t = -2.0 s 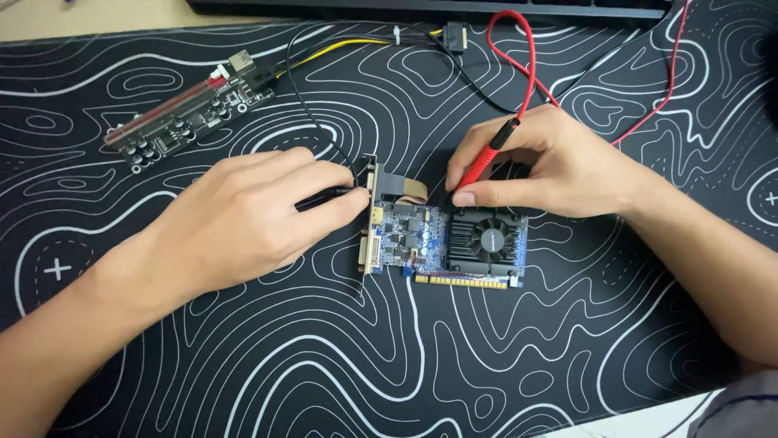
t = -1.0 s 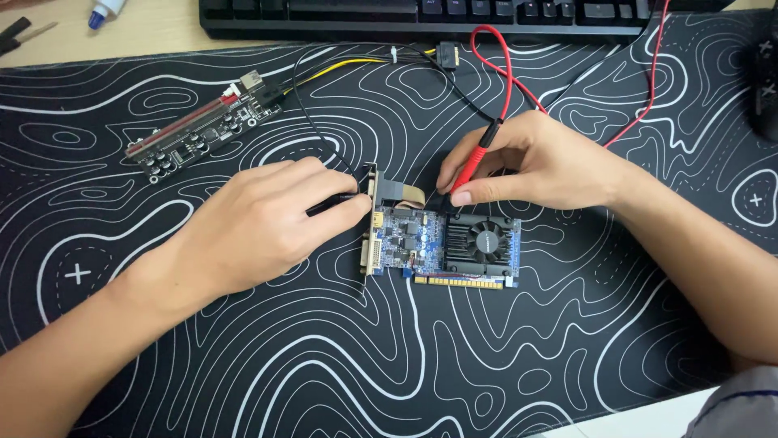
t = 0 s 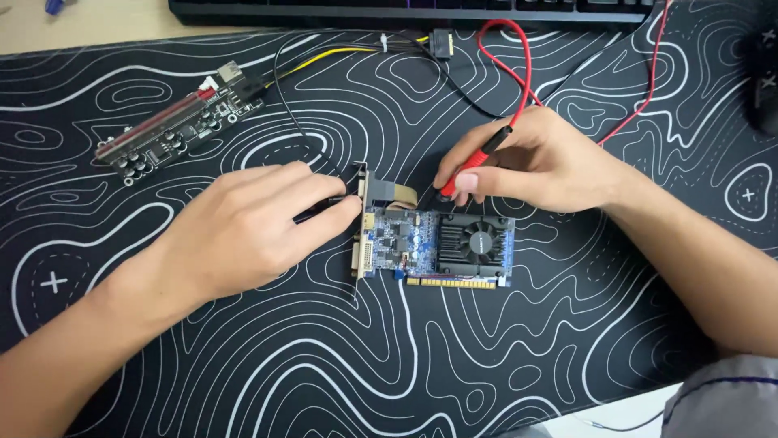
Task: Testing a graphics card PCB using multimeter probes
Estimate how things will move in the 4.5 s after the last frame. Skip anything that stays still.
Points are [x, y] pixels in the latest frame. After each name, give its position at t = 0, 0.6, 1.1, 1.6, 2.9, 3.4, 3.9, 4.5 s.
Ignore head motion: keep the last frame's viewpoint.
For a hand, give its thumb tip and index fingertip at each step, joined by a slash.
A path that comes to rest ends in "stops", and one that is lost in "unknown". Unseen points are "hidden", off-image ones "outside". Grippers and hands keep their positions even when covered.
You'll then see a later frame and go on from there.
red multimeter probe: [469, 165] [468, 167] [478, 176] [479, 178] [493, 213] [545, 109] [484, 195] [485, 195]
black multimeter probe: [319, 208] [319, 207] [321, 208] [322, 212] [316, 241] [312, 244] [317, 248] [320, 246]
left hand: [316, 196]/[344, 200] [318, 193]/[344, 200] [318, 187]/[345, 198] [322, 190]/[346, 200] [371, 321]/[350, 210] [370, 300]/[351, 207] [376, 302]/[351, 204] [375, 316]/[350, 203]
right hand: [457, 184]/[447, 192] [454, 184]/[437, 183] [453, 203]/[449, 195] [454, 202]/[447, 194] [438, 212]/[439, 207] [535, 110]/[525, 104] [440, 204]/[437, 203] [439, 204]/[436, 205]

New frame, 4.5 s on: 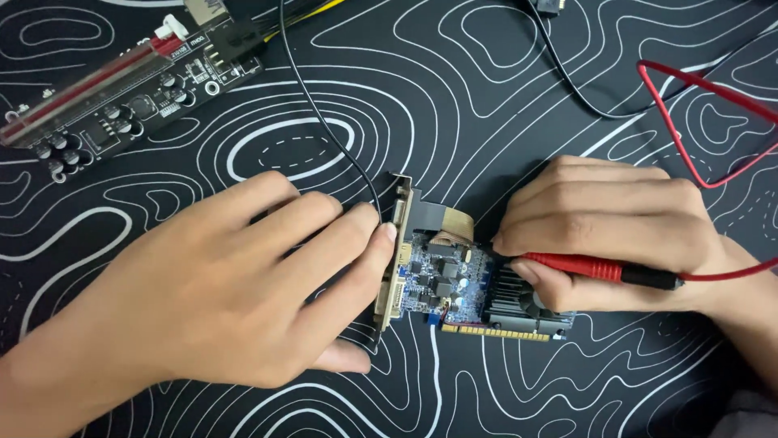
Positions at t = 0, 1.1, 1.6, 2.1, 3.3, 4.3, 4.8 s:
red multimeter probe: [581, 265] [594, 249] [566, 237] [535, 222] [532, 207] [535, 192] [538, 182]
black multimeter probe: [328, 283] hidden [321, 260] [354, 254] [347, 265] stops
left hand: [392, 373]/[374, 234] [351, 389]/[379, 228] [395, 322]/[353, 251] [378, 279]/[372, 240] [378, 247]/[388, 238] stops
right hand: [506, 264]/[498, 256] [522, 270]/[507, 244] [504, 272]/[489, 252] [506, 285]/[507, 259] [531, 206]/[520, 187] [533, 184]/[526, 177] [539, 173]/[532, 165]

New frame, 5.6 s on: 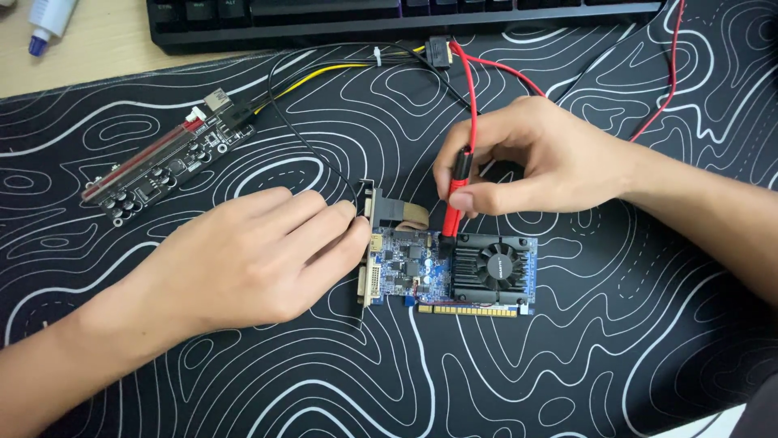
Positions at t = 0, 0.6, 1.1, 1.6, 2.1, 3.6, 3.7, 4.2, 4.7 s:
red multimeter probe: [455, 204] [455, 198] [456, 191] [457, 183] [458, 175] [454, 202] [455, 201] [455, 196] [454, 190]
right hand: [453, 204]/[443, 196] [454, 199]/[445, 192] [452, 193]/[445, 185] [454, 183]/[448, 176] [453, 174]/[452, 164] [451, 201]/[441, 194] [451, 201]/[443, 193] [451, 197]/[442, 189] [450, 191]/[445, 179]

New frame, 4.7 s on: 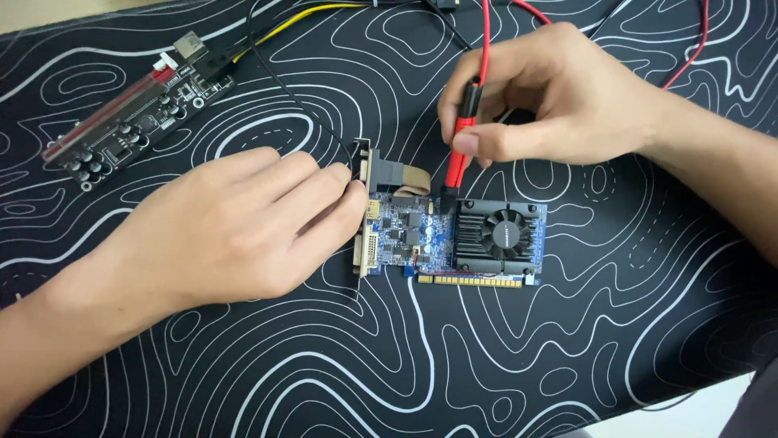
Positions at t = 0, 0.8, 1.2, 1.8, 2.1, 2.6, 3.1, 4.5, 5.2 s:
red multimeter probe: [459, 147] [465, 128] [461, 148] [453, 160] [454, 153] [457, 157] [459, 139] [461, 130] [449, 133]
black multimeter probe: [319, 218] [320, 219] [320, 218] [318, 216] [319, 216] [316, 217] [313, 215] [308, 197] [308, 201]
left hand: [348, 189]/[346, 189] [343, 188]/[346, 191] [341, 187]/[347, 189] [346, 186]/[344, 189] [344, 187]/[344, 188] [353, 193]/[344, 189] [348, 191]/[342, 186] [316, 178]/[323, 185] [298, 168]/[316, 189]
right hand: [455, 148]/[450, 135] [460, 123]/[457, 115] [457, 149]/[450, 138] [452, 163]/[442, 149] [452, 157]/[445, 146] [453, 159]/[443, 148] [456, 141]/[451, 130] [455, 126]/[451, 118] [454, 127]/[439, 118]

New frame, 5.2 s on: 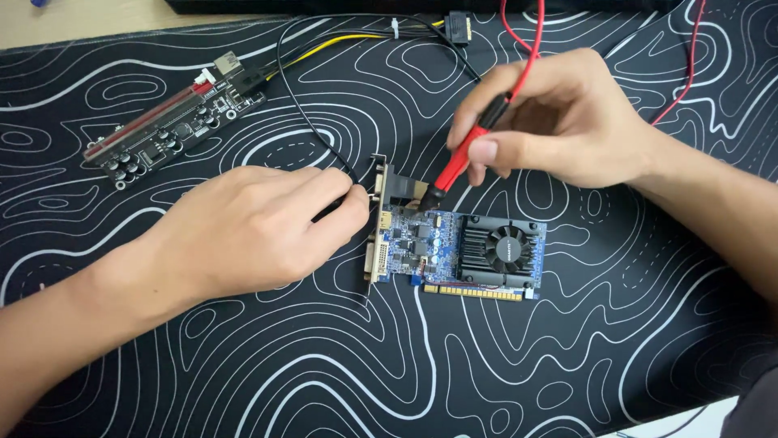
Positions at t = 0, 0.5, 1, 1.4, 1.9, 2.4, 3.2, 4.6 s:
red multimeter probe: [462, 155] [446, 184] [447, 184] [447, 182] [448, 186] [453, 164] [474, 121] [469, 125]
left hand: [321, 179]/[337, 199] [317, 175]/[339, 198] [318, 175]/[340, 195] [319, 175]/[341, 195] [336, 178]/[343, 195] [353, 185]/[375, 176] [333, 180]/[368, 190] [323, 179]/[339, 196]
right hand: [467, 149]/[453, 141] [457, 198]/[437, 177] [457, 196]/[438, 176] [456, 195]/[438, 174] [455, 203]/[435, 179] [459, 181]/[448, 156] [474, 113]/[473, 100] [471, 115]/[469, 102]

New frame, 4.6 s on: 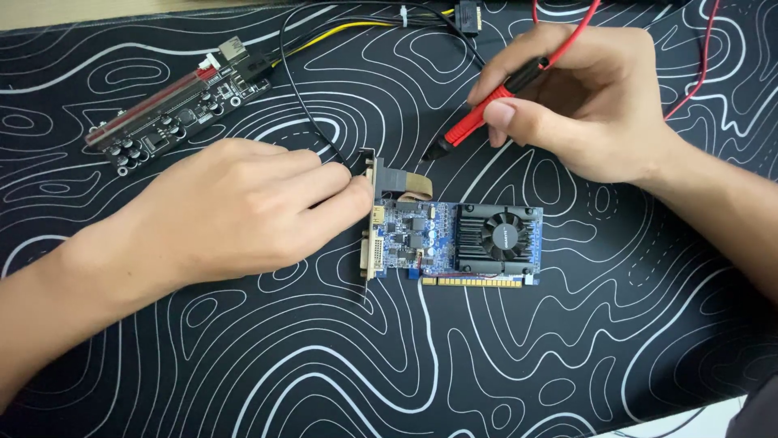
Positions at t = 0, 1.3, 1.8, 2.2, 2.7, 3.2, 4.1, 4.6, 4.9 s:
red multimeter probe: [479, 116] [478, 114] [492, 115] [485, 145] [480, 148] [477, 168] [480, 153] [478, 141] [476, 136]
black multimeter probe: [326, 200] [327, 207] [330, 215] [328, 216] [325, 219] [323, 218] [323, 218] [324, 212] [325, 210]
left hand: [328, 168]/[345, 185] [322, 176]/[339, 189] [333, 188]/[344, 196] [329, 190]/[346, 198] [338, 185]/[340, 200] [340, 182]/[341, 193] [336, 182]/[341, 195] stops
right hand: [481, 105]/[480, 92] [480, 103]/[479, 88] [483, 97]/[488, 101] [475, 131]/[480, 128] [470, 135]/[477, 134] [469, 168]/[470, 157] [467, 143]/[477, 137] [469, 128]/[475, 125] [471, 130]/[472, 122]

